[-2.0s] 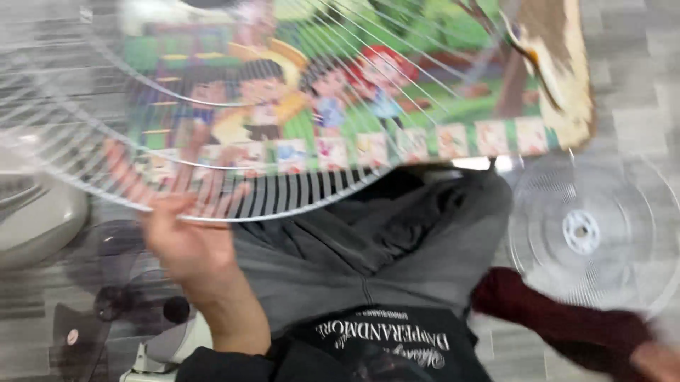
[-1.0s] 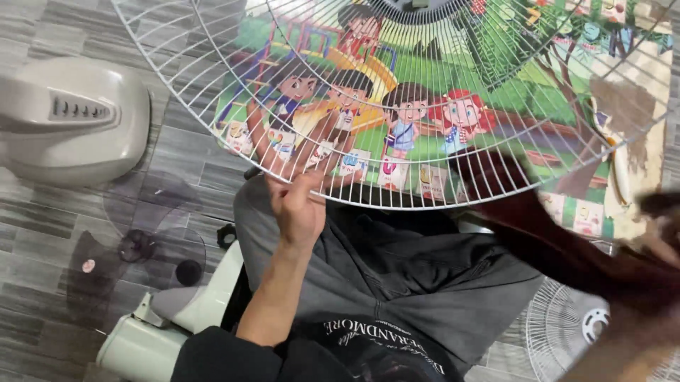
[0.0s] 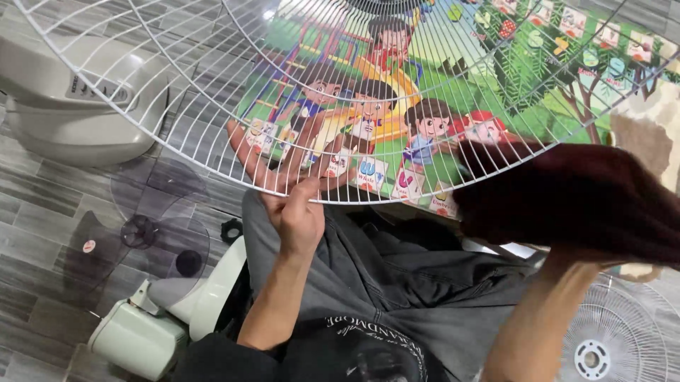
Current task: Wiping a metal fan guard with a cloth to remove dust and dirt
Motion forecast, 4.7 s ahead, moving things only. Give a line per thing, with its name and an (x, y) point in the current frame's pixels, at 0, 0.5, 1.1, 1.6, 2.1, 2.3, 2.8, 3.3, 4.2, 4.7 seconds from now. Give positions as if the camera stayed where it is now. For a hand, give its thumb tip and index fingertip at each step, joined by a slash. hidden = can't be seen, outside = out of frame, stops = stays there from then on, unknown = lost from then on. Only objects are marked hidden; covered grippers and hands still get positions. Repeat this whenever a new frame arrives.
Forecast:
large wire fan guard with gray hub: (361, 69) (407, 88) (419, 98) (429, 97) (434, 93) (433, 96) (442, 26) (471, 19) (455, 39) (457, 51)
dark maroon cloth: (568, 199) (420, 190) (418, 199) (420, 193) (421, 195) (422, 195) (416, 184) (421, 180) (425, 183) (411, 179)
left hand: (320, 188)/(239, 132) (360, 191)/(294, 142) (361, 186)/(318, 137) (366, 182)/(340, 127) (363, 178)/(310, 126) (361, 175)/(308, 120) (350, 163)/(301, 96) (368, 157)/(344, 105) (359, 154)/(327, 88) (345, 151)/(325, 92)
right hand: (539, 173)/(500, 159) (428, 169)/(433, 177) (414, 186)/(419, 200) (415, 201)/(415, 203) (408, 182)/(415, 187) (411, 185)/(417, 191) (403, 176)/(409, 191) (415, 167)/(421, 166) (428, 155)/(427, 166) (414, 164)/(420, 176)

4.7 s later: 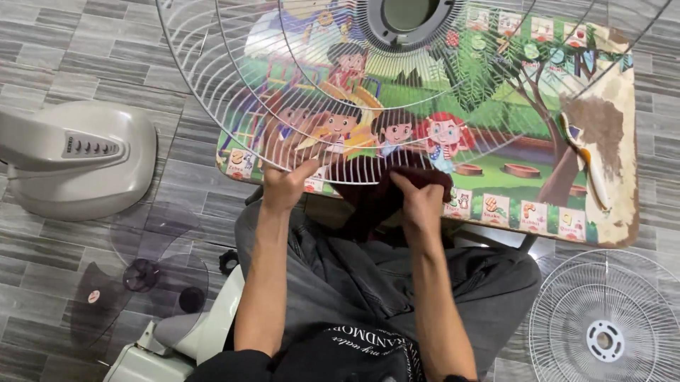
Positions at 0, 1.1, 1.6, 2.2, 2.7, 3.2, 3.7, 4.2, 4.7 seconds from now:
large wire fan guard with gray hub: (404, 64) (419, 79) (417, 86) (400, 85) (421, 85) (411, 91) (425, 92) (397, 94) (379, 96)
dark maroon cloth: (388, 186) (398, 182) (395, 173) (400, 187) (406, 181) (396, 188) (413, 173) (411, 173) (402, 175)
left hand: (320, 167)/(291, 115) (327, 163)/(307, 119) (328, 167)/(308, 121) (340, 149)/(326, 134) (349, 149)/(331, 137) (334, 154)/(316, 143) (351, 158)/(333, 144) (347, 159)/(328, 149) (334, 156)/(324, 146)
right hand: (388, 171)/(397, 182) (404, 165)/(412, 164) (404, 147)/(407, 154) (388, 170)/(394, 173) (402, 157)/(405, 165) (391, 184)/(406, 195) (403, 149)/(414, 159) (384, 151)/(404, 156) (362, 159)/(382, 160)

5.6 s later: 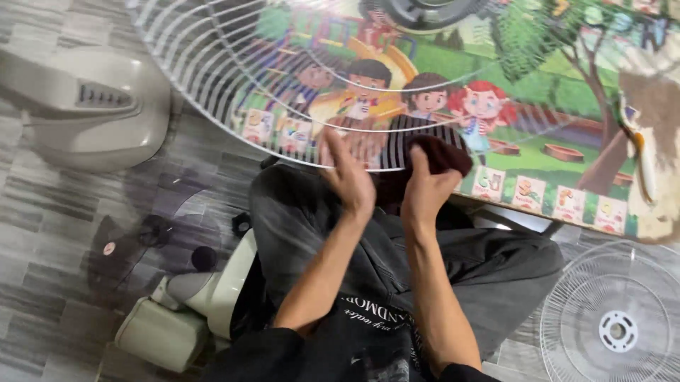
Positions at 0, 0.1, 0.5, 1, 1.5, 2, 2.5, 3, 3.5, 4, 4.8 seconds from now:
large wire fan guard with gray hub: (414, 58) (405, 57) (417, 62) (419, 58) (420, 59) (434, 59) (443, 60) (455, 66) (414, 67) (394, 65) (412, 72)
dark maroon cloth: (425, 151) (421, 154) (433, 156) (425, 156) (417, 156) (418, 157) (423, 158) (432, 157) (407, 155) (399, 158) (413, 169)
left hand: (333, 128)/(331, 115) (327, 129)/(324, 116) (332, 130)/(333, 115) (332, 120)/(332, 107) (324, 119)/(326, 107) (321, 106)/(334, 120) (334, 107)/(335, 95) (345, 121)/(349, 109) (342, 120)/(339, 109) (338, 122)/(330, 111) (352, 125)/(353, 115)
right hand: (415, 141)/(432, 146) (414, 152)/(426, 154) (440, 129)/(446, 134) (415, 145)/(428, 149) (412, 150)/(421, 153) (412, 146)/(416, 153) (416, 151)/(426, 152) (442, 120)/(451, 131) (398, 158)/(400, 158) (389, 178)/(388, 194) (406, 187)/(404, 185)

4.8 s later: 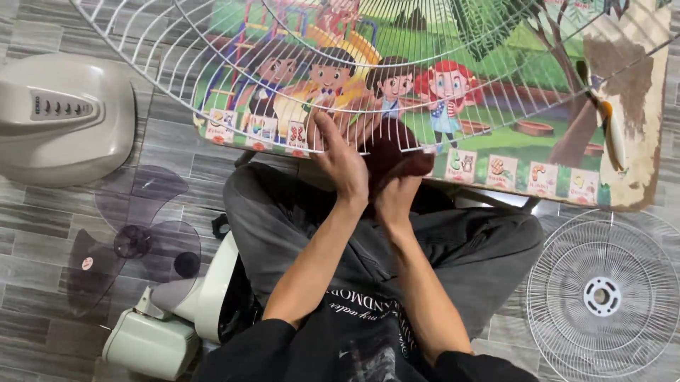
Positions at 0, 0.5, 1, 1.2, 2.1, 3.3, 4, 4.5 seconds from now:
large wire fan guard with gray hub: (377, 53) (387, 52) (402, 52) (392, 48) (413, 36) (426, 38) (441, 42) (466, 40)
dark maroon cloth: (395, 154) (400, 161) (444, 154) (405, 153) (413, 132) (413, 132) (401, 147) (407, 130)
left hand: (321, 114)/(322, 103) (333, 114)/(330, 100) (299, 118)/(303, 105) (300, 115)/(304, 105) (309, 105)/(315, 96) (302, 108)/(311, 100) (298, 98)/(306, 94) (308, 92)/(313, 74)
right hand: (389, 173)/(387, 171) (390, 170)/(409, 148) (473, 144)/(472, 134) (427, 145)/(426, 139) (422, 126)/(423, 120) (420, 134)/(421, 127) (432, 144)/(433, 137) (416, 137)/(417, 129)

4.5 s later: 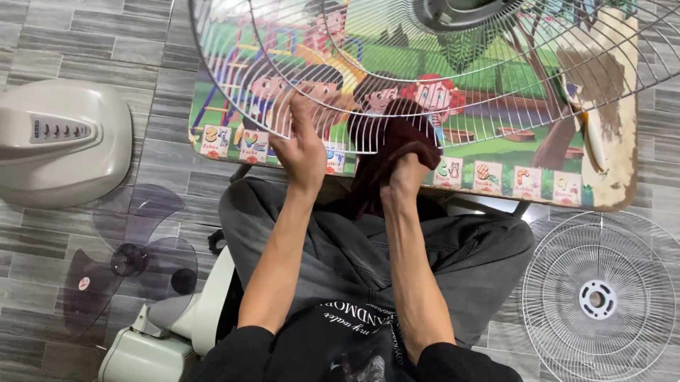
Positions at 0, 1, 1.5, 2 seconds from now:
large wire fan guard with gray hub: (446, 53) (432, 55) (415, 58) (415, 64)
dark maroon cloth: (397, 140) (399, 154) (400, 145) (403, 145)
left hand: (301, 106)/(306, 90) (345, 108)/(338, 96) (319, 110)/(327, 104) (320, 113)/(332, 105)
right hand: (406, 146)/(407, 139) (403, 154)/(399, 154) (402, 157)/(403, 161) (410, 146)/(407, 152)

